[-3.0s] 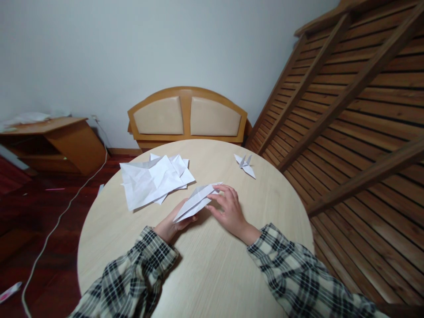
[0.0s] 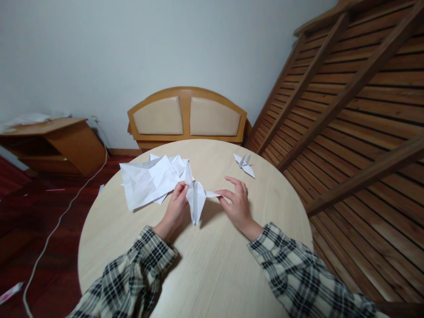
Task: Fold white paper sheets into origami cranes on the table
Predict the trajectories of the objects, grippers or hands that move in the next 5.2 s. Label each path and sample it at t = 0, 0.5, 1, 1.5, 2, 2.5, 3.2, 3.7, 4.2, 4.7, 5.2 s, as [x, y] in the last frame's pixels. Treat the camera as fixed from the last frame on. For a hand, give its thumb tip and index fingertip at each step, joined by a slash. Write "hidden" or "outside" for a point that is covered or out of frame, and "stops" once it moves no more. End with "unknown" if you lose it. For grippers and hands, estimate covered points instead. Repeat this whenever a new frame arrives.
white creased origami paper: [196, 195] [191, 194] [191, 197] [197, 189] [196, 182] [200, 186] [210, 186] [210, 188] [211, 185] [210, 185] [208, 185]
left hand: [191, 189]/[190, 186] [181, 184]/[181, 183] [179, 179]/[181, 182] [177, 182]/[178, 179] [182, 186]/[180, 184] [184, 186]/[183, 182] [179, 183]/[177, 177] [198, 198]/[201, 199] [191, 194]/[195, 190] unknown
right hand: [220, 193]/[215, 195] [221, 194]/[213, 193] [224, 191]/[217, 192] [221, 189]/[217, 192] [217, 193]/[219, 183] [214, 198]/[216, 187] [224, 187]/[222, 193] [224, 186]/[223, 194] [232, 181]/[224, 186] stops

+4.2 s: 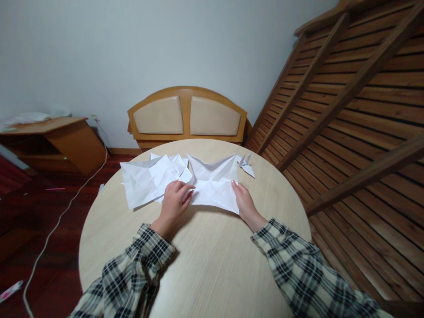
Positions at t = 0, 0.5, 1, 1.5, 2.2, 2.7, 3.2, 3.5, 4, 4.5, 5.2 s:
white creased origami paper: [212, 184] [211, 184] [208, 184] [207, 185] [161, 176] [158, 178] stops
white origami paper crane: [244, 163] [244, 163] [244, 163] [244, 163] [244, 163] [244, 163] [244, 163] [245, 165] [201, 193] [202, 207] [195, 198]
right hand: [232, 180]/[225, 185] [231, 181]/[224, 184] [233, 180]/[225, 183] [229, 183]/[223, 189] [219, 191]/[215, 195] [227, 187]/[223, 185] [244, 177]/[246, 176] [242, 176]/[238, 170] [217, 197]/[209, 196] [214, 206]/[203, 208] [205, 209]/[211, 196]

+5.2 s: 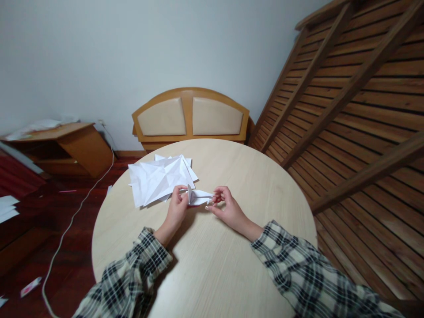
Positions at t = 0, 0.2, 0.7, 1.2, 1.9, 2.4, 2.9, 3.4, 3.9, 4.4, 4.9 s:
white origami paper crane: [197, 196] [200, 197] [199, 197] [200, 196] [207, 196] [199, 194] [193, 192] [205, 194] [208, 194] [208, 192] [207, 197]
left hand: [190, 193]/[187, 190] [193, 194]/[188, 191] [193, 195]/[188, 191] [196, 192]/[198, 192] [201, 196]/[202, 199] [194, 191]/[192, 198] [185, 188]/[189, 195] [204, 197]/[203, 198] [208, 203]/[208, 200] [206, 203]/[206, 206] [201, 206]/[206, 202]
right hand: [207, 207]/[213, 194] [210, 205]/[211, 199] [213, 201]/[209, 199] [214, 198]/[212, 200] [218, 192]/[216, 195] [208, 202]/[216, 201] [211, 200]/[218, 202] [205, 205]/[206, 201] [206, 203]/[210, 201] [210, 202]/[209, 193] [206, 210]/[205, 196]

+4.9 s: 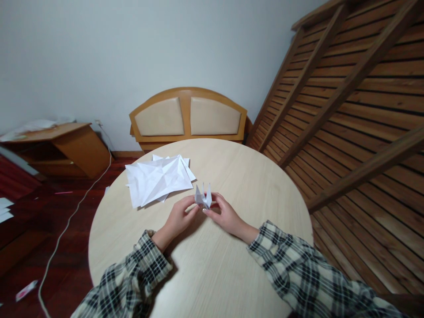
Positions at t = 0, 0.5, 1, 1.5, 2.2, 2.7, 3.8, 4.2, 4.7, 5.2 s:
white origami paper crane: [204, 197] [204, 195] [203, 195] [202, 211] [203, 204] stops
left hand: [199, 206]/[203, 202] [199, 204]/[199, 203] [202, 203]/[202, 196] [203, 206]/[200, 197] [199, 201]/[196, 197] [196, 203]/[198, 201] [203, 204]/[199, 203] [201, 201]/[200, 207] stops
right hand: [203, 210]/[202, 195] [207, 204]/[209, 201] [207, 204]/[204, 199] [205, 207]/[203, 211] [206, 206]/[206, 190] [204, 207]/[204, 206] [207, 205]/[206, 206] [208, 203]/[209, 200] [205, 209]/[206, 204] [213, 207]/[206, 199]

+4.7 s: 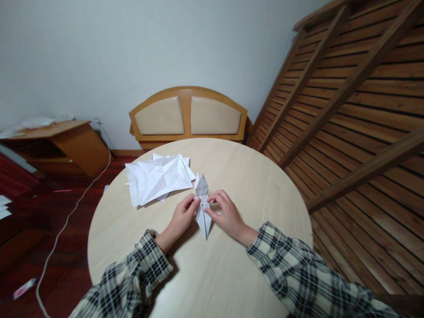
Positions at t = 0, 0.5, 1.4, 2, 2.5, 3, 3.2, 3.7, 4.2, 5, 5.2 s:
white origami paper crane: [203, 205] [204, 206] [206, 205] [205, 205] [198, 212] [196, 212] [199, 215] [210, 205] [205, 208] stops
left hand: [200, 199]/[196, 208] [202, 200]/[198, 209] [208, 207]/[206, 204] [198, 198]/[197, 207] [198, 195]/[198, 205] [201, 202]/[203, 207] [205, 205]/[207, 207] [188, 191]/[189, 195] [202, 200]/[201, 209] [200, 201]/[198, 209] [201, 202]/[198, 211]
right hand: [205, 209]/[207, 203] [213, 206]/[206, 198] [207, 201]/[209, 202] [207, 201]/[207, 200] [202, 212]/[202, 213] [206, 205]/[205, 200] [204, 213]/[203, 202] [214, 198]/[212, 196] [211, 197]/[212, 201] [207, 208]/[210, 201] [207, 208]/[209, 202]

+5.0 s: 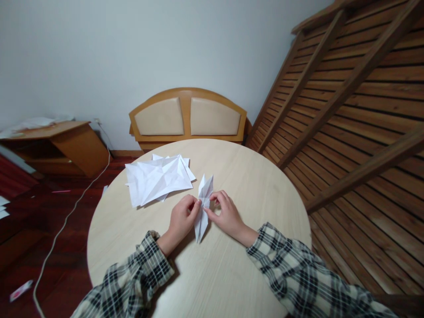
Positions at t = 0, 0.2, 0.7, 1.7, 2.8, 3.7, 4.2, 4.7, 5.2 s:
white origami paper crane: [203, 207] [203, 208] [203, 206] [205, 202] [203, 199] [199, 207] [198, 210] [193, 210] [201, 207]
left hand: [199, 201]/[197, 210] [200, 202]/[198, 211] [197, 199]/[196, 209] [200, 203]/[199, 198] [197, 197]/[197, 200] [197, 202]/[197, 201] [197, 201]/[194, 205] [195, 203]/[191, 205] [200, 202]/[202, 202]
right hand: [207, 209]/[209, 202] [207, 209]/[209, 203] [209, 201]/[209, 204] [209, 201]/[210, 203] [210, 202]/[209, 204] [216, 206]/[201, 195] [212, 205]/[204, 198] [211, 202]/[209, 203] [217, 195]/[214, 197]

